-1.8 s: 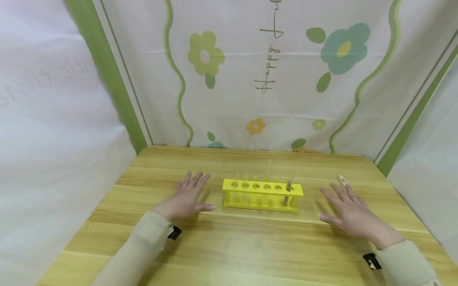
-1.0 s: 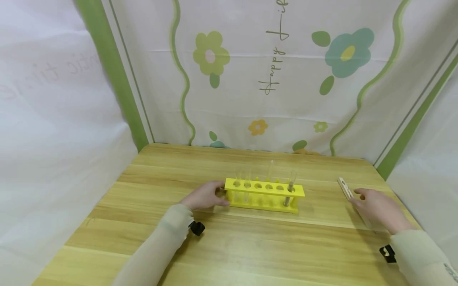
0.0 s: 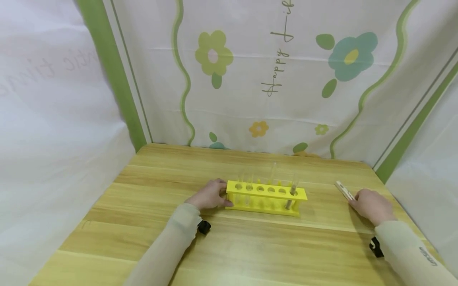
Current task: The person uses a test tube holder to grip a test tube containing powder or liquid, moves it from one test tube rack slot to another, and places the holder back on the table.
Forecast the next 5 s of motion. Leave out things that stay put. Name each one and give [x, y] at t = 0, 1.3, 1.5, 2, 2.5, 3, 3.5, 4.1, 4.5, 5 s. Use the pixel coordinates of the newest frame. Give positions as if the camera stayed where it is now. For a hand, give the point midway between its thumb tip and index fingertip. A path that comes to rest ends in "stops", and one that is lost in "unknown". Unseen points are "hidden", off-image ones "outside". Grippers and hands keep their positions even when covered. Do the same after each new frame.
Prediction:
wooden test tube holder: [348, 195] [334, 180] [332, 179] [326, 180] [322, 175] [318, 178] [315, 180] [311, 183] [310, 186] [307, 190]
right hand: [356, 207] [341, 188] [338, 186] [335, 186] [329, 189] [334, 193] [330, 192] [327, 195] [325, 200] [323, 204]

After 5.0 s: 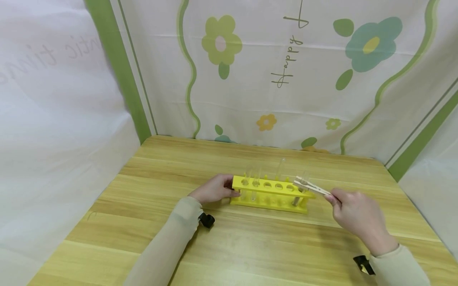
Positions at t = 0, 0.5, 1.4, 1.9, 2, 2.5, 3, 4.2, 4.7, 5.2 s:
wooden test tube holder: [317, 189] [316, 191] [317, 192] [321, 188] [321, 187] [326, 180] [331, 171] [325, 166] [322, 168] [319, 169]
glass test tube with brown powder: [301, 188] [301, 187] [301, 187] [305, 183] [305, 182] [309, 175] [313, 167] [306, 161] [304, 162] [302, 165]
right hand: [333, 204] [333, 208] [331, 207] [336, 204] [337, 204] [343, 197] [350, 188] [345, 184] [340, 185] [337, 186]

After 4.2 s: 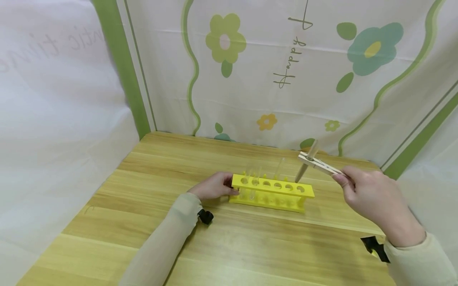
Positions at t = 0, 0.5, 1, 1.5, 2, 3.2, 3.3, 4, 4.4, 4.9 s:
wooden test tube holder: [326, 167] [322, 168] [319, 169] [319, 170] [318, 172] [312, 176] [312, 176] [309, 181] [307, 184] [305, 186]
glass test tube with brown powder: [307, 161] [304, 162] [302, 165] [303, 165] [302, 167] [297, 171] [297, 170] [295, 177] [294, 179] [293, 182]
right hand: [344, 184] [340, 185] [336, 187] [334, 187] [334, 188] [327, 190] [327, 191] [324, 195] [324, 199] [322, 201]

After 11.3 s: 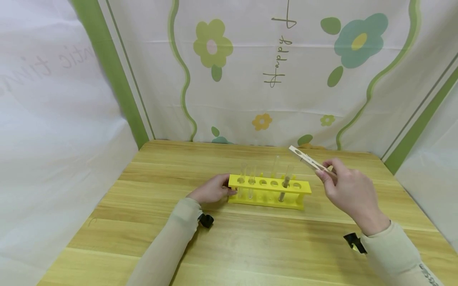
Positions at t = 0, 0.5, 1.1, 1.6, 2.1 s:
wooden test tube holder: [311, 160] [315, 158] [325, 158] [344, 167] [360, 180]
right hand: [323, 172] [323, 169] [335, 169] [353, 178] [367, 188]

